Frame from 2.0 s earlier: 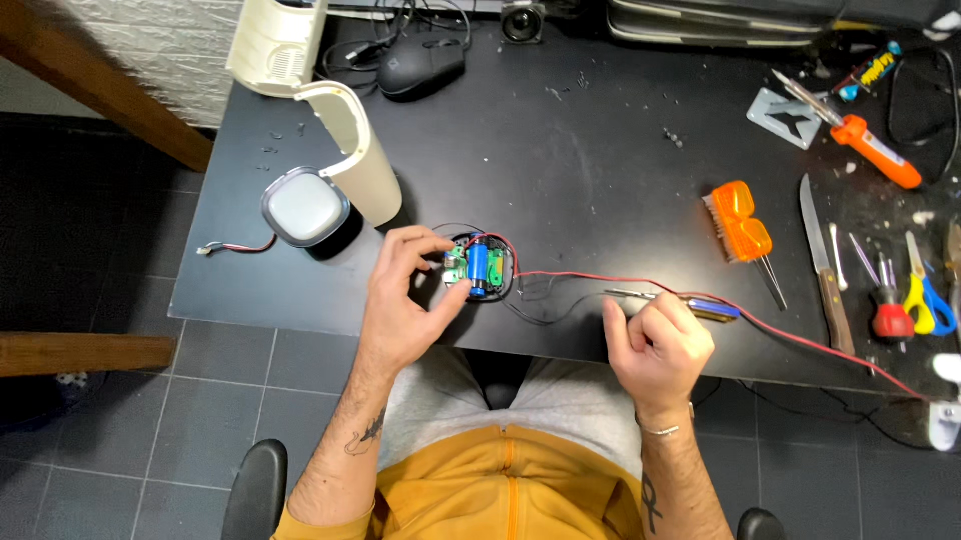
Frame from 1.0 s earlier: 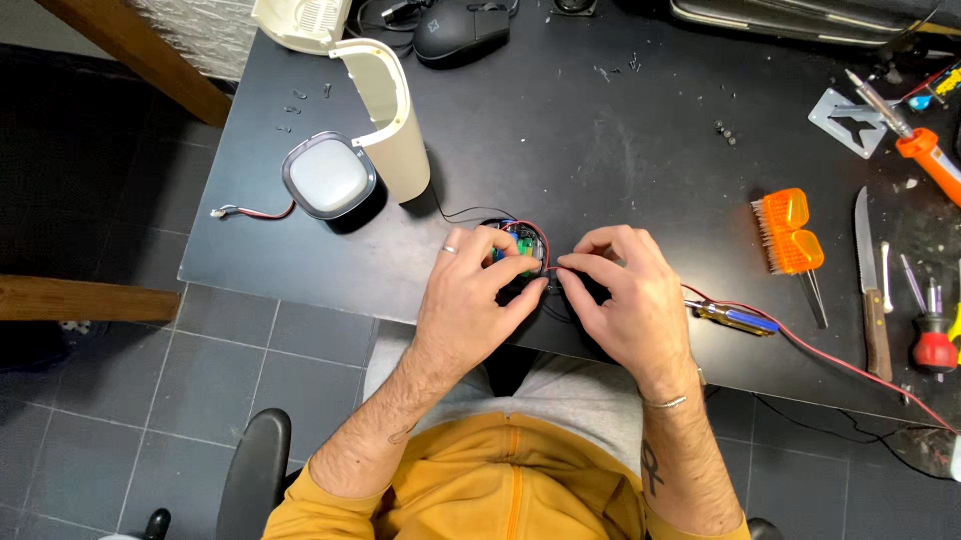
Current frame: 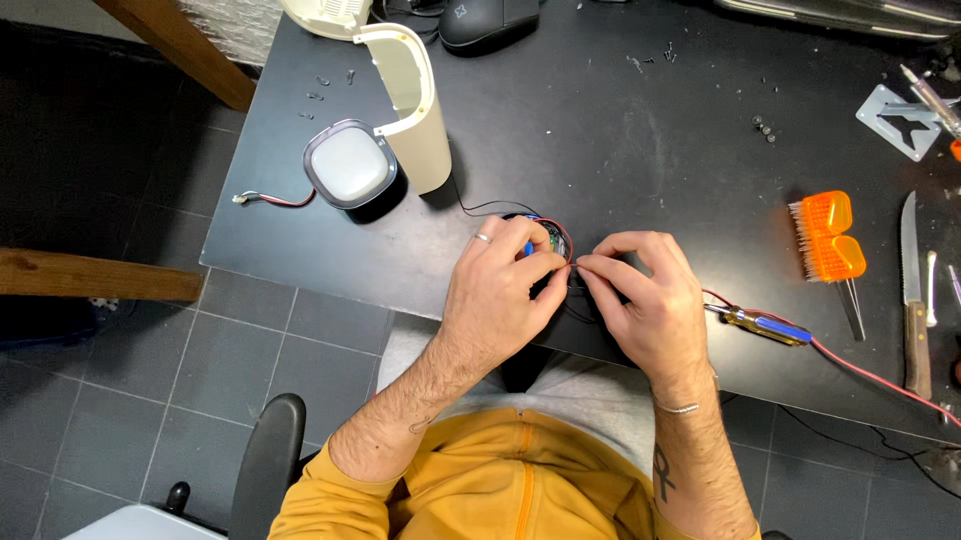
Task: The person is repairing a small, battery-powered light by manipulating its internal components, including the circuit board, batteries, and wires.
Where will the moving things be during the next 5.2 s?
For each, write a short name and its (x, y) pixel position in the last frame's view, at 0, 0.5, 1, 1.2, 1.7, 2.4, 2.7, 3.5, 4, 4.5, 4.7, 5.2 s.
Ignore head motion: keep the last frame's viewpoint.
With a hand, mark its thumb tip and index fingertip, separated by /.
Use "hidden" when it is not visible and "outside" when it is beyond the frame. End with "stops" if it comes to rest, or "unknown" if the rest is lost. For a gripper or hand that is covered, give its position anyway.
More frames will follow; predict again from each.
blue and yellow handled screwdriver: (751, 320) (751, 320) (751, 320) (751, 320) (783, 327) (792, 275) (787, 269) (759, 260) stops
orange scrub brush: (826, 237) (826, 237) (826, 237) (826, 237) (826, 237) (826, 237) (826, 237) (817, 230) (888, 234) outside (955, 306) outside
left hand: (563, 263)/(558, 265) (492, 253)/(490, 253) (526, 306)/(509, 208) (531, 298)/(521, 203) (596, 339)/(618, 284) (590, 344)/(612, 355) (625, 362)/(629, 365) (444, 285)/(444, 287) (447, 284)/(446, 288) (447, 283)/(445, 289) (446, 283)/(446, 289) (439, 271)/(440, 284)
right hand: (589, 260)/(584, 260) (662, 283)/(665, 292) (728, 310)/(724, 329) (749, 311)/(748, 322) (776, 336)/(788, 319) (793, 294)/(811, 284) (787, 279)/(812, 276) (813, 241)/(840, 221) (879, 238)/(913, 238) (928, 246)/(921, 264) (912, 256)/(951, 295) (949, 369)/outside

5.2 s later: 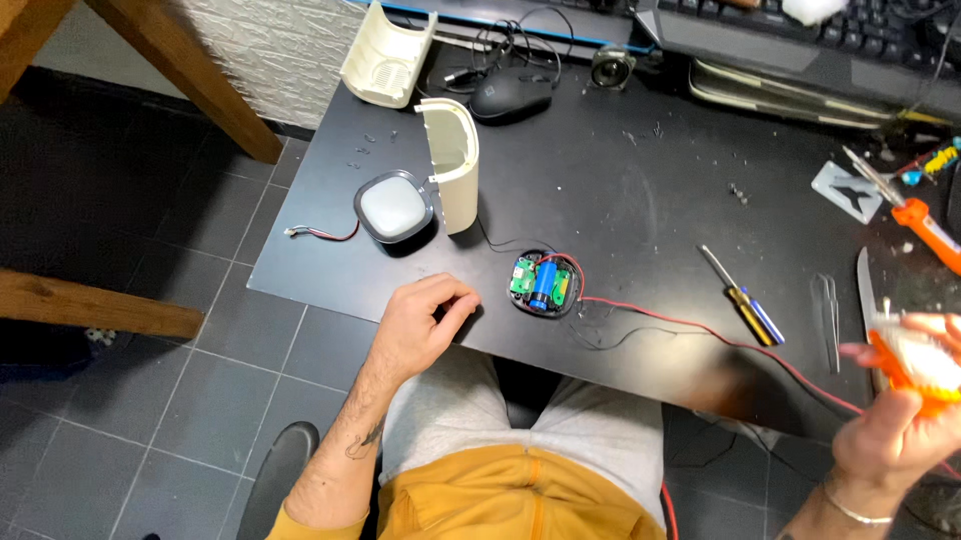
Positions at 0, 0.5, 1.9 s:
orange scrub brush: (916, 361) (879, 283) (802, 239)
right hand: (904, 384)/(914, 325) (855, 307)/(903, 249) (833, 253)/(821, 228)

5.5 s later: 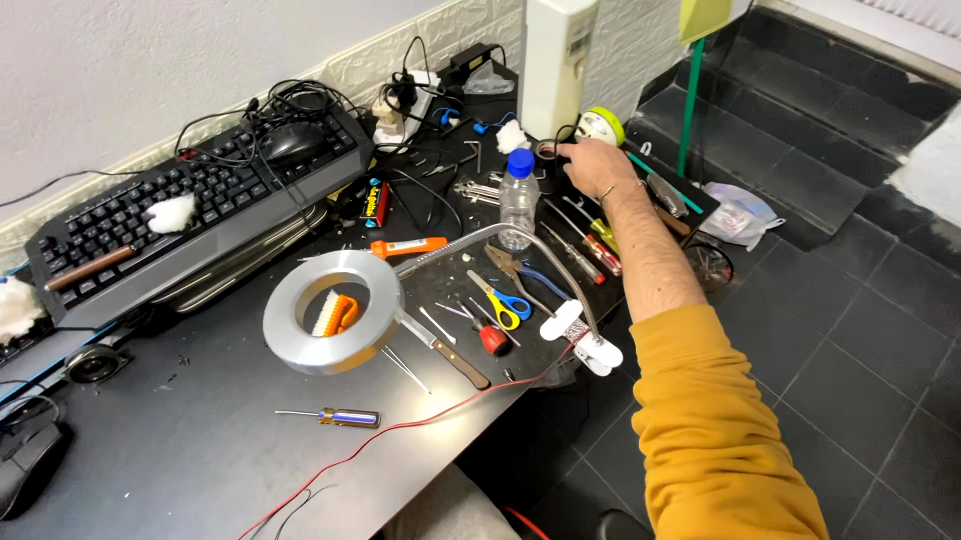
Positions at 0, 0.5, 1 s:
small roll of black tape: (548, 148) (576, 154) (721, 267)
right hand: (562, 164)/(553, 148) (579, 169)/(575, 165) (704, 264)/(718, 269)

